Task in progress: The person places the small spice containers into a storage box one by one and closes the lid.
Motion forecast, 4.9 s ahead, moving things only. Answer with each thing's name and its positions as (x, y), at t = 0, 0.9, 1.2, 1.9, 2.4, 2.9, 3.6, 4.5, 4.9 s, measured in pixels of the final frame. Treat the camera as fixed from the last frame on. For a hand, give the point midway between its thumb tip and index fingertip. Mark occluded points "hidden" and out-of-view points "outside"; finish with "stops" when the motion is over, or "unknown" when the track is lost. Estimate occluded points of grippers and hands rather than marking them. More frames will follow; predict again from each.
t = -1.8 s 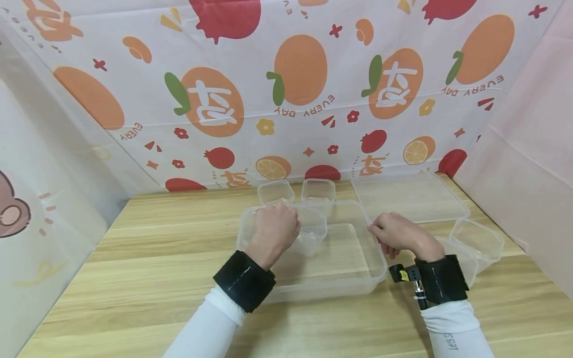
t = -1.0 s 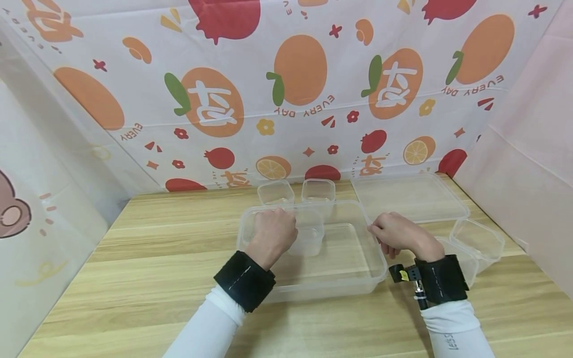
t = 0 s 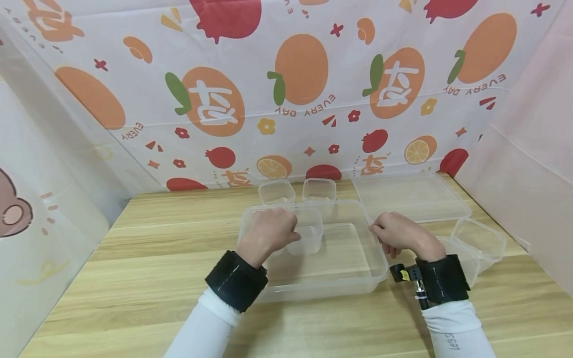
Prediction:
left hand: (279, 237) (268, 228) (263, 227) (248, 207) (245, 202) (240, 201) (244, 202) stops

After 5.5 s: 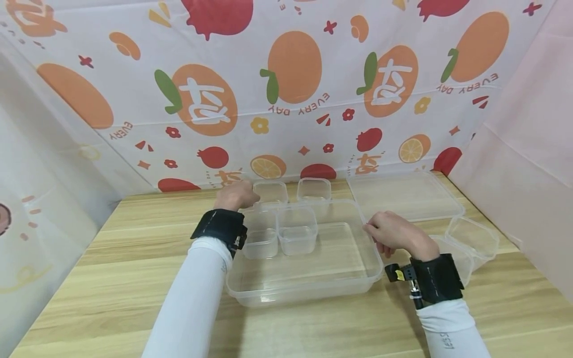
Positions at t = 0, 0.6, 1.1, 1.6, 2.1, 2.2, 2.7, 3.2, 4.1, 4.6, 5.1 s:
small clear plastic container: (270, 197) (268, 192) (266, 189) (264, 185) (267, 182) (267, 182) (267, 181) (271, 180) (281, 178) (287, 176) (295, 176)
left hand: (237, 200) (235, 197) (232, 194) (230, 189) (229, 187) (229, 187) (228, 185) (231, 184) (236, 181) (242, 181) (251, 181)

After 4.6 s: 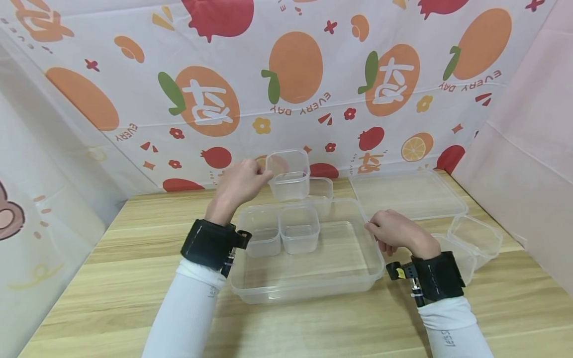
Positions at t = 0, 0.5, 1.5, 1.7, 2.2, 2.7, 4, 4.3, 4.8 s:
small clear plastic container: (288, 175) (296, 175) (313, 177) (314, 178) (320, 182) (324, 186) (336, 200) (337, 203) (339, 208)
left hand: (244, 180) (253, 180) (267, 182) (269, 183) (275, 185) (281, 189) (296, 202) (297, 204) (300, 209)

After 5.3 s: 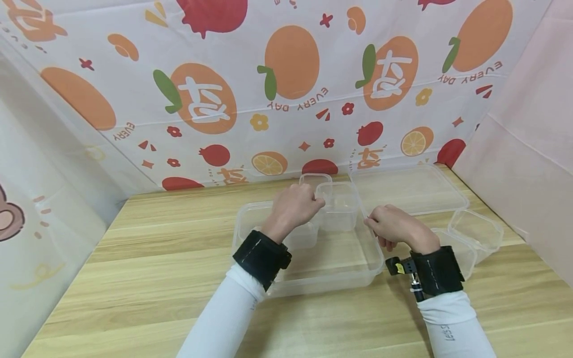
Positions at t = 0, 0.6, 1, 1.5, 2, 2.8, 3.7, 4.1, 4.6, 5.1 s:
small clear plastic container: (337, 206) (337, 207) (337, 210) (338, 213) (338, 214) (340, 217) stops
left hand: (298, 206) (299, 207) (299, 209) (300, 211) (303, 214) stops

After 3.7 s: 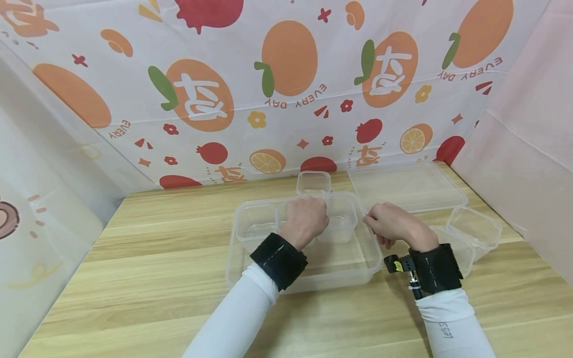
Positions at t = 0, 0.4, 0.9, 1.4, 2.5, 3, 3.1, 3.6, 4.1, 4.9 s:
left hand: (304, 218) (304, 215) (307, 217) (305, 214) (266, 214) (248, 216) (246, 216) (235, 216) (223, 219) (218, 226)

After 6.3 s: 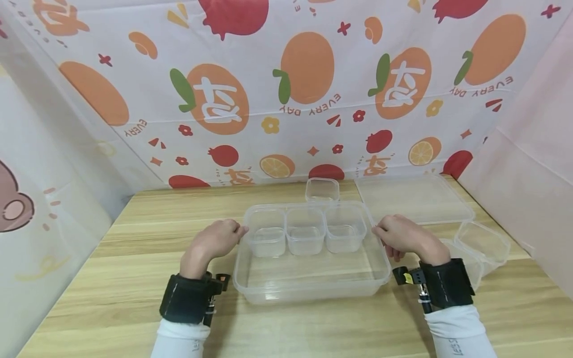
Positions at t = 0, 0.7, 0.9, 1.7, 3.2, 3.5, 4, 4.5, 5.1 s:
small clear plastic container: (466, 262) (466, 262) (466, 262) (466, 262) (466, 262) (466, 262) (447, 270) (441, 262) (423, 246)
right hand: (363, 240) (378, 234) (391, 233) (411, 232) (431, 241) (430, 242) (433, 245) (428, 238) (427, 232)

